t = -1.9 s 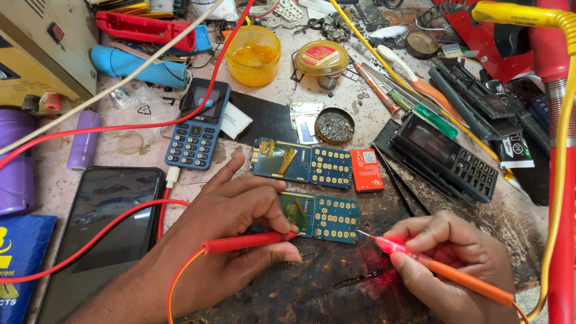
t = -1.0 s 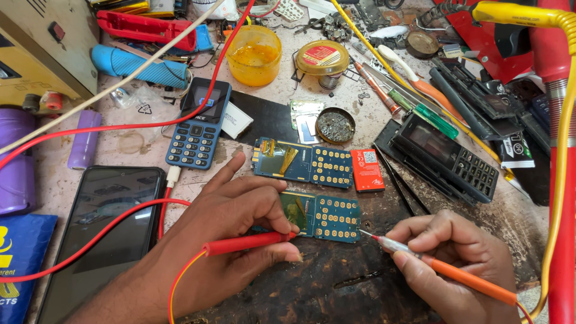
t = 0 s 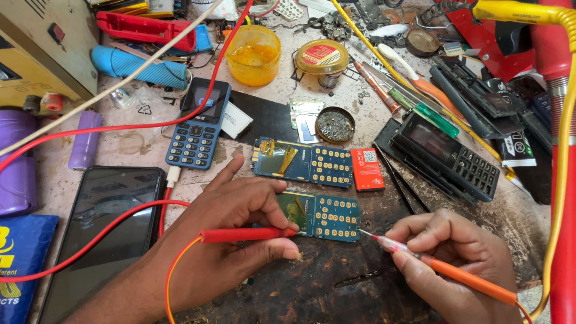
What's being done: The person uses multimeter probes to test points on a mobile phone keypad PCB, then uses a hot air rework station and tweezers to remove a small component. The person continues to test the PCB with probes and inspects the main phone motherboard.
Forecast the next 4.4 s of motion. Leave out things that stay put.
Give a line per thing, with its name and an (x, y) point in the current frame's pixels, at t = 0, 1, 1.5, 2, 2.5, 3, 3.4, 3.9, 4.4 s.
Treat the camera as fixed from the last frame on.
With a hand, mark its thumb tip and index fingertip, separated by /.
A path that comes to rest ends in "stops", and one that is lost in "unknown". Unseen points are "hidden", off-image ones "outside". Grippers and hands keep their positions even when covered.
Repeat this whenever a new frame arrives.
red test probe: (247, 234) (247, 236) (247, 236) (247, 236) (247, 236) (247, 236) (248, 238) (236, 195) (252, 201)
orange test probe with LED tip: (445, 268) (443, 268) (445, 267) (443, 264) (443, 264) (444, 266) (442, 267) (445, 239) (422, 200)
left hand: (297, 260)/(277, 235) (297, 260)/(277, 235) (297, 260)/(277, 235) (297, 259)/(277, 236) (297, 260)/(277, 235) (297, 262)/(277, 236) (297, 262)/(277, 236) (282, 197)/(270, 178) (294, 205)/(282, 183)
right hand: (405, 261)/(419, 250) (404, 260)/(417, 252) (406, 259)/(418, 253) (406, 257)/(419, 251) (404, 256)/(417, 251) (405, 257)/(417, 251) (402, 258)/(415, 252) (421, 220)/(407, 213) (382, 194)/(384, 175)

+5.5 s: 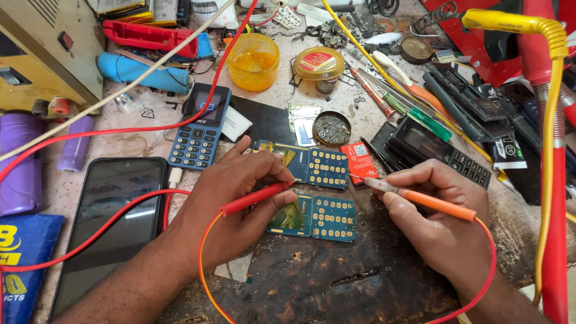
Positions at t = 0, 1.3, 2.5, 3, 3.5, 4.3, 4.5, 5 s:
red test probe: (256, 198) (255, 197) (255, 196) (254, 196) (252, 197) (247, 199) (261, 227) (332, 160)
orange test probe with LED tip: (417, 198) (416, 198) (415, 195) (415, 198) (414, 197) (414, 183) (433, 185) (447, 106)
left hand: (291, 195)/(283, 181) (290, 196)/(282, 184) (290, 197)/(281, 184) (290, 198)/(283, 184) (290, 198)/(283, 185) (289, 197)/(286, 175) (277, 199)/(293, 173) (330, 203)/(325, 154)
right hand: (387, 197)/(390, 183) (386, 200)/(389, 185) (386, 197)/(387, 186) (387, 197)/(388, 188) (385, 196)/(387, 186) (411, 182)/(397, 152) (443, 211)/(425, 143) (490, 167)/(470, 133)

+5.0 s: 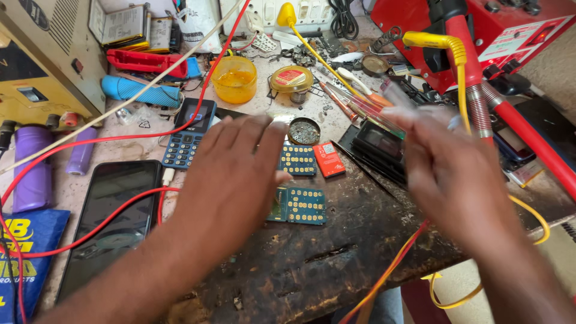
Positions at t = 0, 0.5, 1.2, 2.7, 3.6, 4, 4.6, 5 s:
red test probe: (297, 153) (354, 95) stops
orange test probe with LED tip: (383, 102) (376, 90) stops
blue phone circuit board with white label: (288, 160) (288, 160) (265, 158) (296, 165) (300, 181) (300, 181) (300, 181) (289, 162)
blue phone circuit board with metal shield frames: (288, 205) (288, 205) (289, 207) (325, 221) (290, 221) (287, 218) (274, 210) (274, 210)
left hand: (287, 175)/(279, 136) (298, 225)/(288, 186) (287, 231)/(280, 187) (285, 233)/(296, 201) (261, 238)/(271, 227) (274, 236)/(271, 211) (272, 201)/(256, 148) (273, 211)/(240, 136)
right hand: (415, 144)/(396, 118) (316, 143)/(314, 136) (301, 140)/(306, 134) (311, 180)/(320, 164) (335, 233)/(354, 184) (346, 210)/(353, 175) (330, 221)/(346, 175) (332, 188)/(335, 166)

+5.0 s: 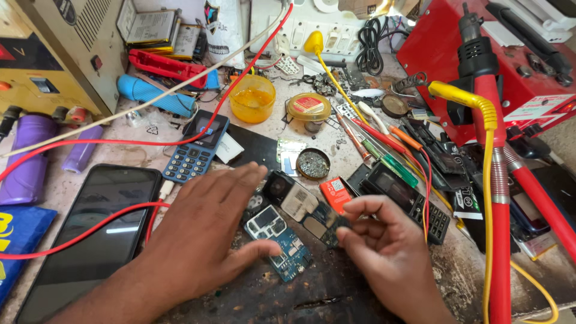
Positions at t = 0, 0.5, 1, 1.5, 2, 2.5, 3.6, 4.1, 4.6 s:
blue phone circuit board with white label: (304, 208) (282, 126) (298, 119) (306, 121) (304, 106) (304, 106) (306, 105) stops
left hand: (277, 251)/(258, 168) (277, 165)/(227, 86) (307, 156)/(295, 106) (313, 121)/(312, 114) (311, 121)/(315, 113) (313, 125)/(322, 120) (312, 129)/(310, 129) (312, 127)/(313, 131) (313, 130)/(313, 134)
right hand: (339, 233)/(346, 210) (335, 126)/(341, 106) (332, 127)/(325, 114) (335, 112)/(329, 105) (337, 126)/(336, 115) (343, 127)/(341, 115) (341, 132)/(341, 116) stops

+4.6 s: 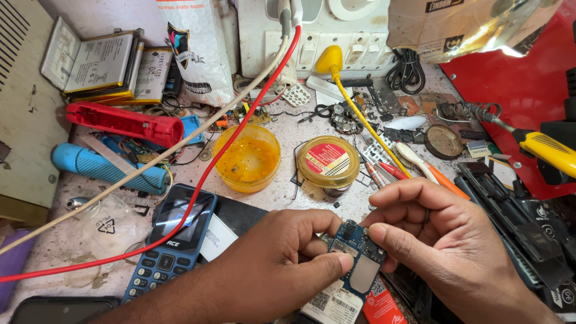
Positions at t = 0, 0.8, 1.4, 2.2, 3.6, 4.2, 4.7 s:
blue phone circuit board with white label: (343, 281) (341, 282) (336, 278) (305, 259) (297, 316) outside outside
blue phone circuit board with metal shield frames: outside outside outside outside (310, 215) (301, 262) outside
left hand: (345, 266)/(344, 267) (349, 263)/(334, 274) (350, 252)/(365, 260) (329, 274)/(328, 222) (287, 234)/(299, 250) (288, 279)/(303, 254) outside/(297, 312)
right hand: (378, 232)/(378, 205) (385, 236)/(378, 206) (386, 235)/(379, 202) outside (411, 271)/(391, 202) outside/(345, 278) outside/(336, 292)

